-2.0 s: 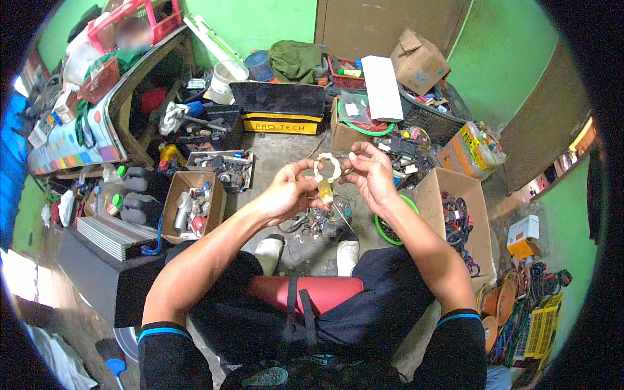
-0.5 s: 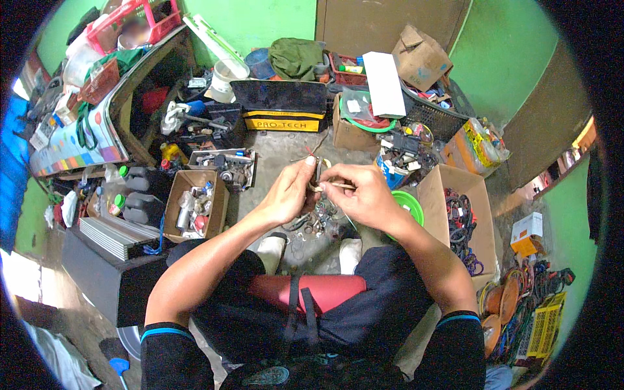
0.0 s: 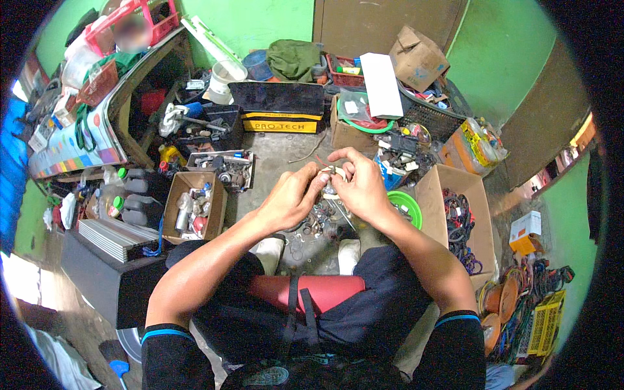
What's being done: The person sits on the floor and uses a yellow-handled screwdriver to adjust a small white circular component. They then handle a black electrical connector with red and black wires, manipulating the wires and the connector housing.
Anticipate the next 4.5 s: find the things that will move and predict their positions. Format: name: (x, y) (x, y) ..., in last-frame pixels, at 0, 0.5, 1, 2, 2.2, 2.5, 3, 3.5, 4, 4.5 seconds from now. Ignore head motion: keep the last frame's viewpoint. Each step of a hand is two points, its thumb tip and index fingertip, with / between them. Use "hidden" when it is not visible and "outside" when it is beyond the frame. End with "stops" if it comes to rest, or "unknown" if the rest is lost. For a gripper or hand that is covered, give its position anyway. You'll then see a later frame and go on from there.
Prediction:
left hand: (326, 176)/(318, 180) (316, 163)/(318, 172) (319, 167)/(321, 173) (316, 166)/(325, 168) (317, 163)/(329, 169) (319, 168)/(325, 171) (330, 178)/(334, 178) (317, 182)/(317, 170) (324, 187)/(331, 164) (322, 176)/(317, 179)
right hand: (335, 176)/(334, 162) (337, 174)/(333, 176) (340, 167)/(324, 171) (338, 158)/(338, 153) (346, 156)/(348, 148) (350, 155)/(350, 143) (351, 157)/(355, 147) (347, 159)/(346, 150) (344, 159)/(343, 156) (347, 171)/(346, 160)

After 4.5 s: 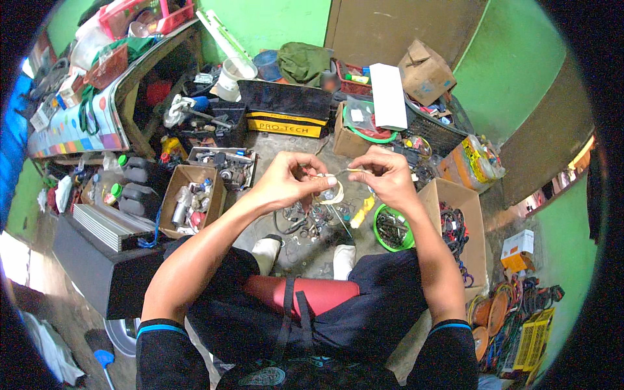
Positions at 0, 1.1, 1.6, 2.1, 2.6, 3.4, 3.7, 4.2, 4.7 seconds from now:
coiled white cable with yellow end piece: (332, 189) (341, 181) (339, 189) (340, 196) (336, 183) (336, 188) (341, 181) (330, 171) (342, 168)
left hand: (331, 180)/(325, 182) (333, 172)/(333, 172) (339, 177)/(337, 179) (336, 176)/(338, 182) (331, 171)/(331, 166) (327, 180)/(332, 170) (329, 174)/(333, 163) (318, 168)/(319, 157) (328, 172)/(325, 169)
right hand: (354, 177)/(354, 166) (338, 181)/(342, 161) (335, 186)/(328, 182) (360, 205)/(346, 193) (337, 180)/(338, 172) (356, 172)/(350, 160) (355, 180)/(349, 155) (350, 186)/(347, 175) (353, 170)/(363, 151)

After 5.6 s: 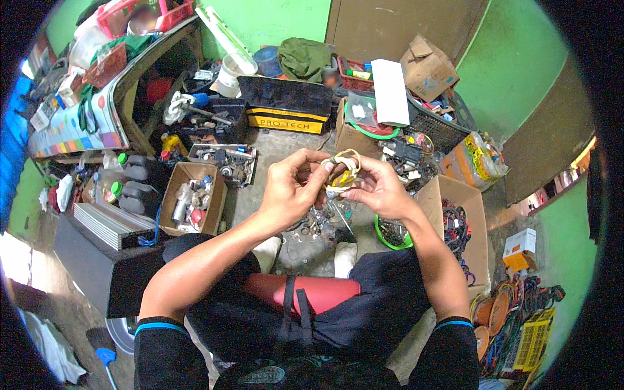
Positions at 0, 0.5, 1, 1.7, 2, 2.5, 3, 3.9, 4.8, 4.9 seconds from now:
coiled white cable with yellow end piece: (341, 174) (328, 158) (335, 172) (337, 176) (336, 165) (325, 155) (322, 158) (336, 170) (335, 170) (328, 169)
left hand: (329, 167)/(329, 163) (314, 153)/(312, 152) (324, 167)/(318, 164) (330, 162)/(334, 158) (335, 175)/(336, 146) (326, 163)/(311, 156) (327, 163)/(306, 172) (336, 184)/(336, 163) (332, 179)/(334, 167) (325, 177)/(327, 165)
right hand: (342, 193)/(335, 167) (368, 179)/(362, 165) (384, 153)/(374, 147) (344, 174)/(341, 159) (359, 159)/(361, 136) (381, 148)/(381, 130) (365, 166)/(370, 152) (350, 169)/(366, 159) (339, 178)/(351, 158) (338, 181)/(347, 162)

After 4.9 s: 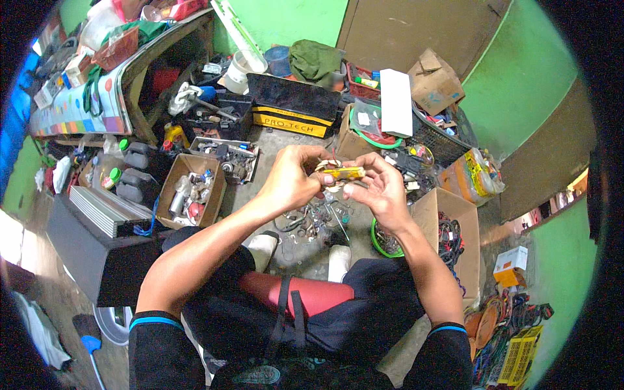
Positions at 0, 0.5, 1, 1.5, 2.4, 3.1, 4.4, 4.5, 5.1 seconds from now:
coiled white cable with yellow end piece: (335, 173) (341, 174) (345, 173) (338, 156) (336, 155) (338, 157) (347, 158) stops
left hand: (332, 181)/(335, 169) (338, 180)/(338, 169) (342, 173)/(342, 173) (331, 154)/(332, 155) (334, 155)/(334, 151) (334, 158)/(330, 152) (336, 157)/(331, 155) (337, 157)/(330, 156) (335, 164)/(330, 157)
right hand: (345, 185)/(355, 167) (344, 181)/(352, 174) (359, 161)/(357, 149) (369, 159)/(373, 141) (353, 171)/(347, 151) (345, 170)/(348, 157) (354, 167)/(373, 155) (354, 166)/(374, 154) (352, 167)/(355, 150)

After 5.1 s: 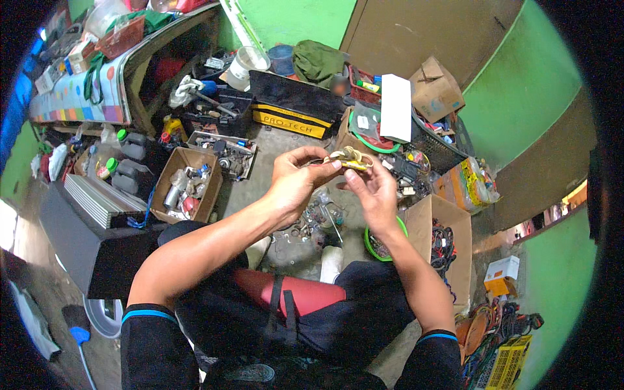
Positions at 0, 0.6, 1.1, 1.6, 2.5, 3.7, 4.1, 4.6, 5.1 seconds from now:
coiled white cable with yellow end piece: (349, 160) (348, 166) (344, 177) (333, 187) (333, 203) hidden hidden hidden hidden
left hand: (335, 166)/(330, 159) (340, 173)/(340, 164) (342, 174)/(347, 166) (331, 171)/(335, 172) (329, 206)/(327, 194) (251, 213)/(253, 203) (257, 227)/(262, 215) (245, 219)/(248, 210) (258, 211)/(261, 201)
right hand: (351, 170)/(355, 153) (343, 174)/(347, 167) (349, 195)/(341, 178) (356, 211)/(344, 196) (343, 209)/(343, 204) (431, 232)/(437, 232) (347, 205)/(346, 201) (315, 225)/(319, 218) (308, 228)/(318, 222)

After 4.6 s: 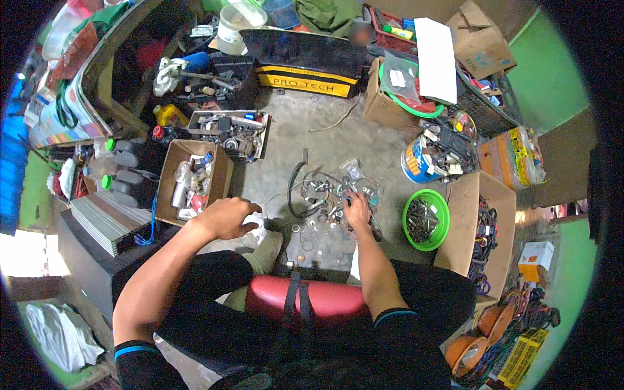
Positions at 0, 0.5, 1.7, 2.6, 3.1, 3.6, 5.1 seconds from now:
black electrical connector with wires: hidden (340, 198) (342, 174) (301, 176) (295, 159) (319, 160) (282, 165)
small white plastic piece: hidden hidden hidden (336, 216) (337, 166) (320, 172) hidden
long screwdriver with dark handle: (365, 203) (369, 212) (389, 222) stops
left hand: (254, 229)/(258, 214) (266, 225)/(270, 207) (324, 190)/(324, 163) (297, 180)/(301, 177) (296, 169)/(296, 160) (317, 173)/(321, 167) (281, 176)/(281, 168)
right hand: (345, 204)/(349, 195) (337, 208)/(348, 200) (356, 178)/(356, 170) (341, 223)/(342, 214) (338, 174)/(342, 170) (326, 183)/(330, 175) (352, 211)/(355, 204)

